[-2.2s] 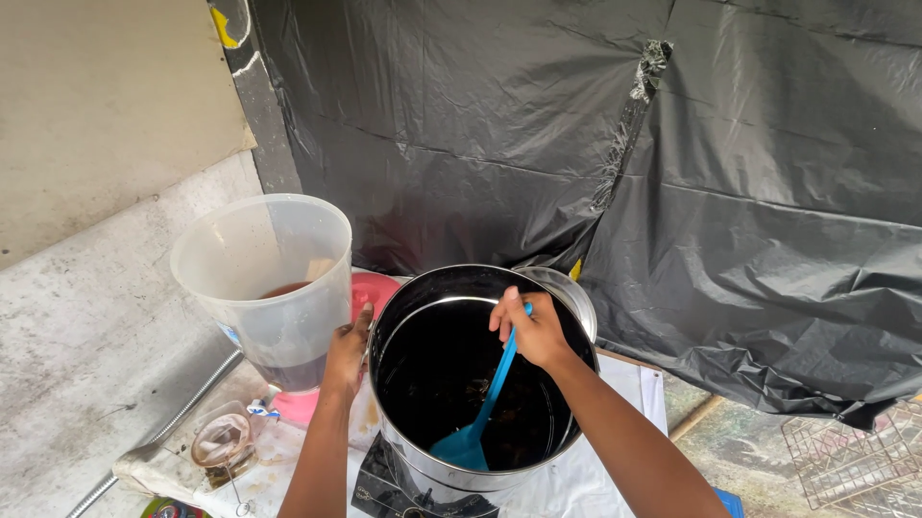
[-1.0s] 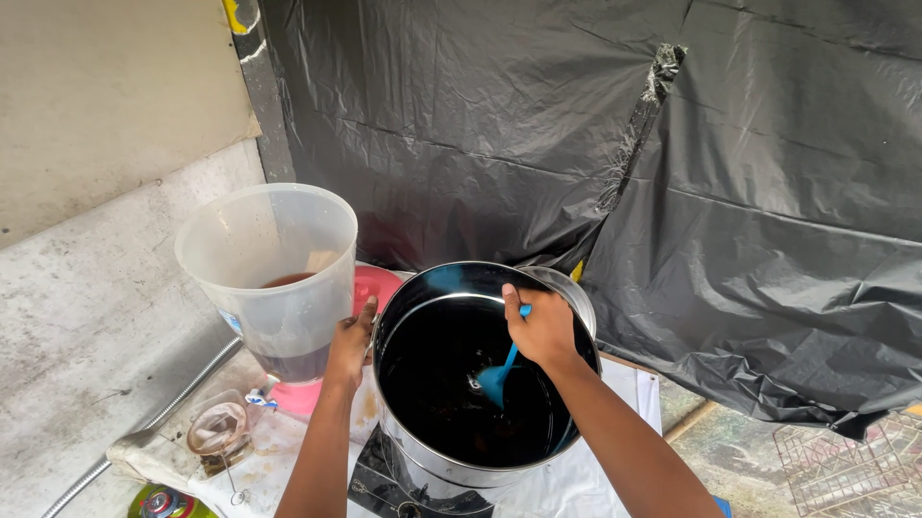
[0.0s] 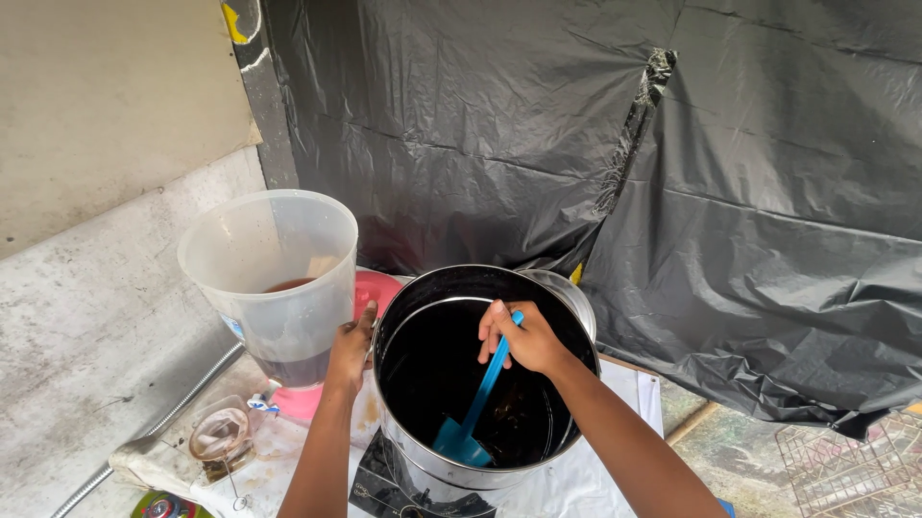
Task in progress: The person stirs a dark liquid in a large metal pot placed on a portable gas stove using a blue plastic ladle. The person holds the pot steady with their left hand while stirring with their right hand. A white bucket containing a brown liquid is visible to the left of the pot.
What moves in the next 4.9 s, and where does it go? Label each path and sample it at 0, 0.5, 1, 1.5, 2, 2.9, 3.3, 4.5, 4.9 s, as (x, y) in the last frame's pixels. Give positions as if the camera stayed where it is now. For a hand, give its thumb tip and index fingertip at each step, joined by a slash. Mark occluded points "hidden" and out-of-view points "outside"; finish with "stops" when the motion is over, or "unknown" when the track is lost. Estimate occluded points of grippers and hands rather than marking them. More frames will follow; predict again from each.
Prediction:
blue plastic ladle: (478, 403) (456, 378) (473, 357) (488, 360) (492, 374) (450, 379) (474, 357) (504, 400) (477, 400)
right hand: (490, 297)/(479, 340) (487, 302)/(480, 331) (496, 292)/(491, 325) (489, 306)/(496, 346) (487, 308)/(495, 355) (480, 305)/(477, 338) (490, 297)/(492, 325) (490, 296)/(499, 350) (495, 294)/(489, 349)

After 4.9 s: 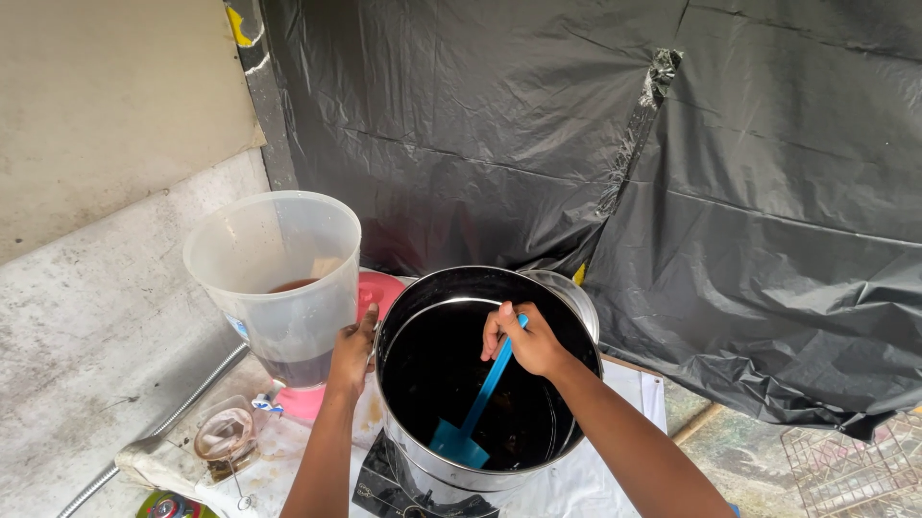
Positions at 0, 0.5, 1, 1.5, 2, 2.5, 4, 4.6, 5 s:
blue plastic ladle: (480, 401) (457, 378) (487, 358) (511, 380) (500, 408) (461, 395) (513, 398) (473, 400) (462, 361)
right hand: (498, 296)/(491, 350) (484, 303)/(480, 337) (491, 298)/(496, 333) (499, 299)/(514, 337) (489, 300)/(500, 353) (496, 292)/(491, 338) (509, 291)/(510, 336) (505, 287)/(498, 337) (498, 292)/(495, 328)

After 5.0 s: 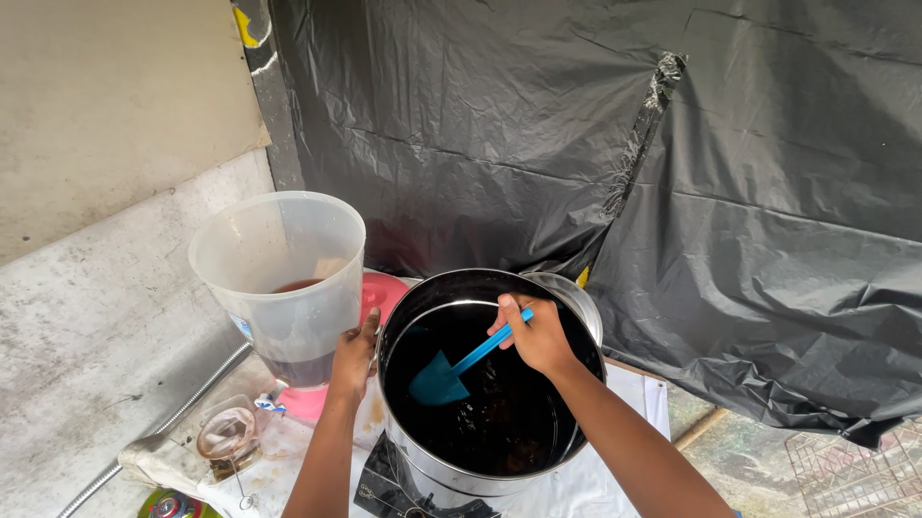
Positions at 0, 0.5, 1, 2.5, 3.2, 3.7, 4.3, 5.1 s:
blue plastic ladle: (465, 363) (496, 362) (515, 395) (489, 356) (514, 393) (495, 409) (464, 389) (488, 362)
right hand: (502, 293)/(498, 329) (495, 300)/(509, 332) (494, 310)/(513, 346) (506, 291)/(506, 325) (492, 309)/(515, 340) (468, 334)/(484, 373) (481, 312)/(483, 341) (498, 305)/(503, 339)

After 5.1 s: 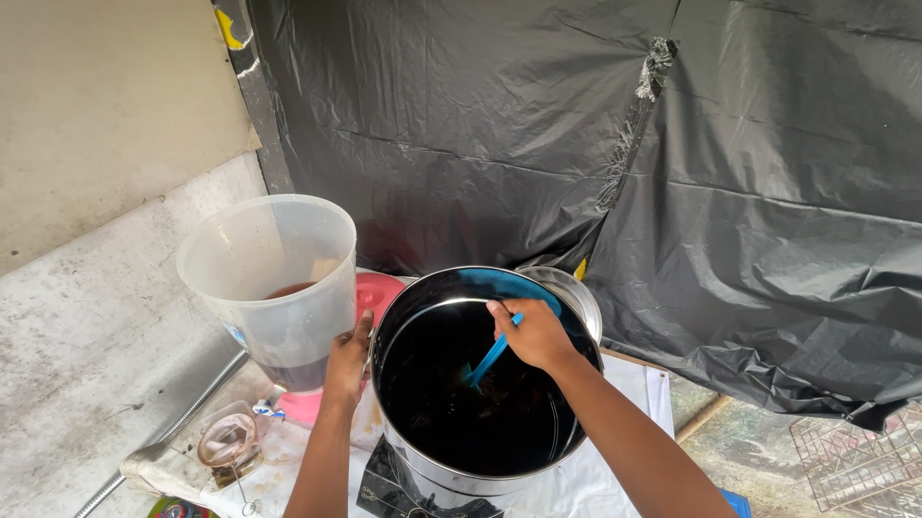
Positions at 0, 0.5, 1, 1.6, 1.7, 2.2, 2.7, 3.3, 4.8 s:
blue plastic ladle: (486, 361) (506, 383) (492, 412) (454, 378) (458, 371) (497, 363) (510, 396) (465, 405) (513, 388)
right hand: (494, 304)/(500, 338) (498, 300)/(515, 335) (477, 310)/(486, 362) (488, 296)/(485, 332) (492, 296)/(491, 329) (509, 290)/(520, 326) (494, 314)/(512, 342) (483, 302)/(490, 345) (497, 299)/(515, 344)

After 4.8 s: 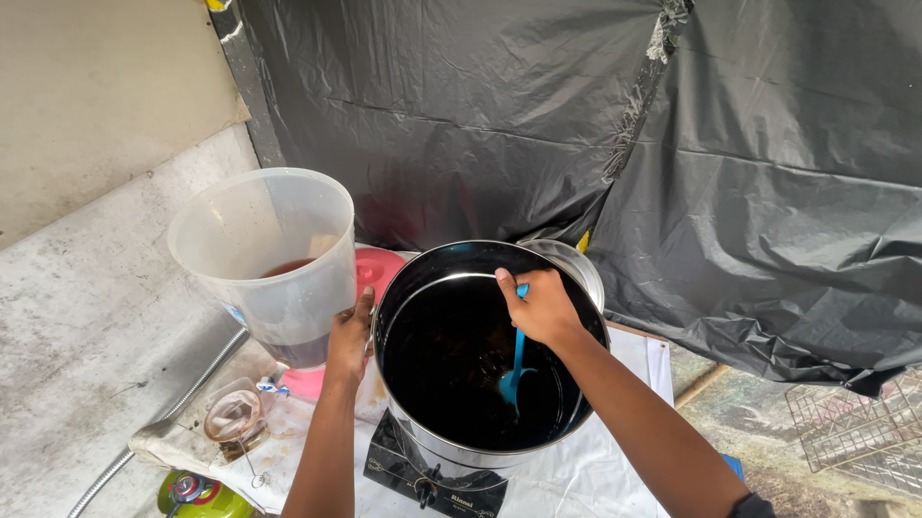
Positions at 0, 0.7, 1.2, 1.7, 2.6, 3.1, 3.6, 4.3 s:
blue plastic ladle: (517, 363) (456, 368) (474, 338) (501, 346) (468, 376) (459, 343) (469, 326) (482, 335)
right hand: (500, 273)/(518, 318) (509, 261)/(495, 309) (491, 277)/(491, 302) (493, 285)/(498, 309) (514, 264)/(494, 307) (551, 244)/(516, 279) (533, 257)/(508, 287) (479, 301)/(495, 329)

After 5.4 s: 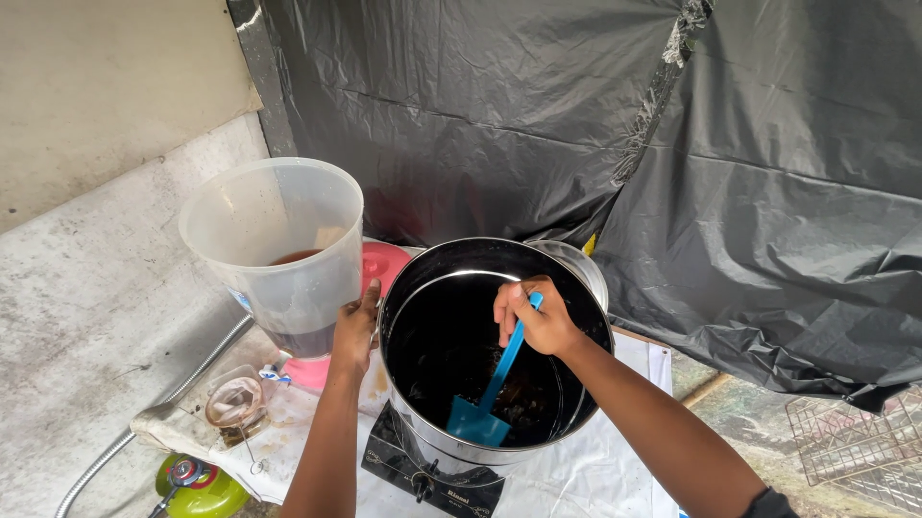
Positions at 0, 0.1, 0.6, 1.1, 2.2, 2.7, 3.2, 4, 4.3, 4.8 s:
blue plastic ladle: (496, 383) (481, 383) (467, 344) (508, 348) (467, 364) (469, 335) (477, 316) (512, 345) (524, 361) (505, 383)
right hand: (510, 283)/(496, 324) (511, 284)/(496, 328) (498, 288)/(491, 321) (492, 295)/(510, 324) (561, 252)/(520, 292) (599, 241)/(549, 271) (538, 268)/(518, 291) (500, 285)/(516, 317) (498, 296)/(503, 327) (520, 281)/(499, 320)

